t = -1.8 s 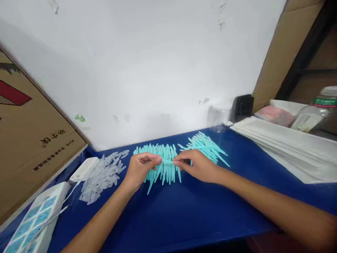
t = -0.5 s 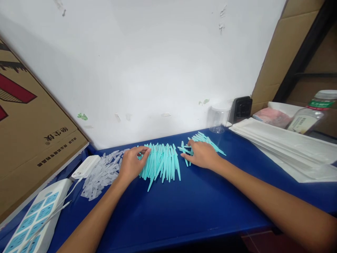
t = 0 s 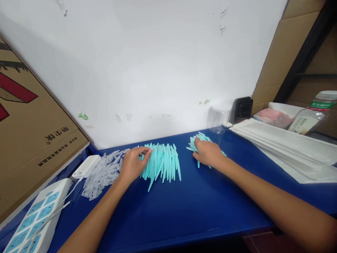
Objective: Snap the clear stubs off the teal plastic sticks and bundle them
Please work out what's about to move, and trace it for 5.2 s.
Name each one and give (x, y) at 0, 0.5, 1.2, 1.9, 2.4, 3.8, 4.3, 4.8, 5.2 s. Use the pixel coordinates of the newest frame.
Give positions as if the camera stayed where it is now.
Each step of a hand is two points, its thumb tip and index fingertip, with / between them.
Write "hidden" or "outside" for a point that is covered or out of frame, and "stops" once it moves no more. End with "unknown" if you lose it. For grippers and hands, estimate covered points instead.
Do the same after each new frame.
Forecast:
bunch of teal plastic sticks: hidden hidden hidden hidden hidden (180, 150) (182, 140) (166, 149) (169, 152)
left hand: (151, 151)/(152, 152) (152, 151)/(152, 153) (152, 152)/(153, 154) (152, 152)/(153, 153) (152, 152)/(152, 153) (123, 152)/(117, 155) (126, 148)/(122, 151) (172, 161)/(176, 165) (172, 165)/(173, 176)
right hand: (196, 152)/(196, 144) (190, 152)/(191, 144) (198, 151)/(204, 153) (194, 152)/(198, 146) (198, 146)/(201, 142) (188, 161)/(188, 157) (188, 151)/(189, 152) (170, 165)/(168, 164) (171, 171)/(167, 156)

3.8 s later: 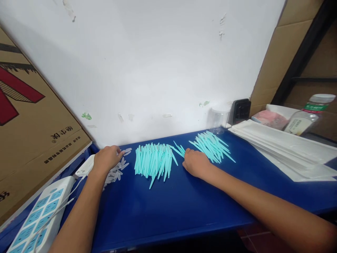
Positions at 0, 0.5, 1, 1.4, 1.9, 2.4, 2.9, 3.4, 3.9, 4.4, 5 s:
bunch of teal plastic sticks: (180, 150) (182, 140) (167, 149) (169, 152) (186, 152) (189, 148) (188, 147) (180, 147) (186, 138) (187, 143) (185, 146)
teal plastic stick: hidden hidden hidden hidden hidden hidden hidden hidden hidden (174, 141) (165, 151)
left hand: (125, 152)/(119, 155) (128, 148)/(124, 150) (173, 160)/(177, 164) (173, 163)/(174, 175) (173, 164)/(178, 152) (172, 163)/(178, 155) (172, 164)/(176, 158) (154, 149)/(154, 147) (126, 158)/(122, 159) (134, 159)/(129, 160) (150, 146)/(149, 147)
right hand: (188, 161)/(188, 157) (188, 151)/(188, 152) (171, 163)/(169, 162) (171, 169)/(168, 155) (176, 154)/(184, 160) (177, 150)/(187, 159) (179, 149)/(188, 157) (180, 153)/(184, 154) (186, 141)/(188, 147) (181, 146)/(184, 152) (177, 154)/(179, 159)

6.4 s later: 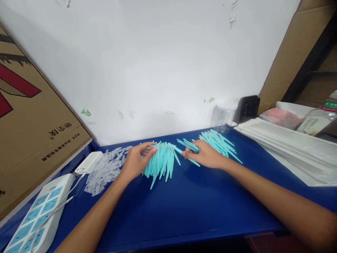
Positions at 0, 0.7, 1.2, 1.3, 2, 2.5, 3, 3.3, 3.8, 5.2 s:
bunch of teal plastic sticks: (190, 145) (192, 141) (179, 151) (182, 150) (193, 138) (191, 139) (191, 139) (191, 141) (194, 136) (179, 153)
teal plastic stick: hidden hidden hidden hidden (180, 142) (167, 145) (167, 145) (167, 148) (173, 143) hidden
left hand: (157, 149)/(157, 145) (122, 156)/(121, 155) (125, 156)/(122, 156) (127, 159)/(123, 160) (136, 145)/(135, 143) (145, 143)/(145, 142) (146, 143)/(146, 143) (152, 147)/(151, 146) (151, 145)/(150, 144) (127, 152)/(127, 149)
right hand: (183, 153)/(188, 160) (190, 147)/(193, 145) (179, 161)/(184, 160) (183, 160)/(185, 160) (194, 143)/(196, 146) (185, 147)/(186, 150) (185, 147)/(186, 150) (184, 149)/(184, 152) (188, 144)/(188, 147) (180, 166)/(187, 166)

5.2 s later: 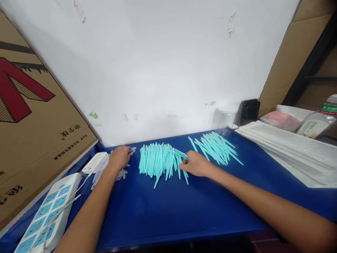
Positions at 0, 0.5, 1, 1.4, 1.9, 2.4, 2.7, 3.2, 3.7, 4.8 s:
bunch of teal plastic sticks: (182, 155) (188, 152) (193, 141) (192, 142) (192, 143) (192, 143) (192, 143) (191, 146) (199, 138) (194, 142)
teal plastic stick: hidden hidden (183, 146) (177, 147) (172, 149) (172, 150) (173, 150) (173, 155) hidden hidden
left hand: (131, 153)/(131, 151) (132, 152)/(133, 151) (133, 153)/(132, 154) (136, 149)/(137, 152) (155, 149)/(156, 144) (157, 151)/(158, 147) (156, 151)/(157, 146) (163, 158)/(164, 153) (131, 149)/(132, 148) (147, 145)/(148, 143)
right hand: (182, 166)/(189, 167) (189, 164)/(195, 160) (194, 151)/(200, 151) (188, 150)/(192, 153) (185, 151)/(188, 155) (186, 153)/(190, 156) (187, 153)/(190, 157) (186, 159)/(187, 162) (202, 144)/(205, 147) (186, 148)/(195, 156)

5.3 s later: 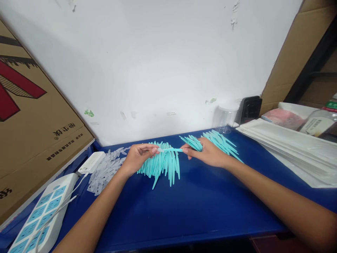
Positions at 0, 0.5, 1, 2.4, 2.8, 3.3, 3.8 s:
bunch of teal plastic sticks: (193, 143) (193, 142) (193, 142) (178, 163) (184, 156) (190, 147) (191, 145)
left hand: (157, 150)/(159, 148) (157, 149)/(158, 147) (156, 150)/(159, 147) (126, 152)/(124, 150) (129, 150)/(130, 147) (129, 150)/(133, 145) (146, 142)/(146, 140)
right hand: (184, 152)/(182, 152) (185, 153)/(180, 150) (185, 154)/(180, 149) (177, 168)/(183, 164) (189, 163)/(193, 165) (191, 152)/(193, 151) (184, 149)/(187, 155)

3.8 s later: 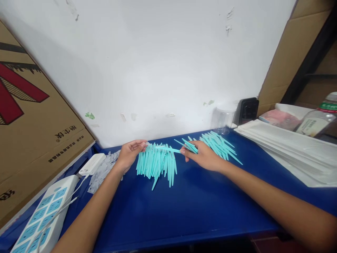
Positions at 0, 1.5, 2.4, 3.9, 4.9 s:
bunch of teal plastic sticks: (190, 146) (189, 152) (195, 147) (185, 154) (186, 152)
teal plastic stick: (167, 148) (171, 156) hidden hidden hidden
left hand: (146, 144)/(146, 142) (160, 152)/(161, 152) (126, 147)/(121, 151) (133, 157)/(132, 157) (155, 151)/(157, 150)
right hand: (182, 150)/(185, 156) (182, 158)/(187, 164) (197, 151)/(204, 152) (187, 159)/(190, 159) (179, 157)/(185, 163)

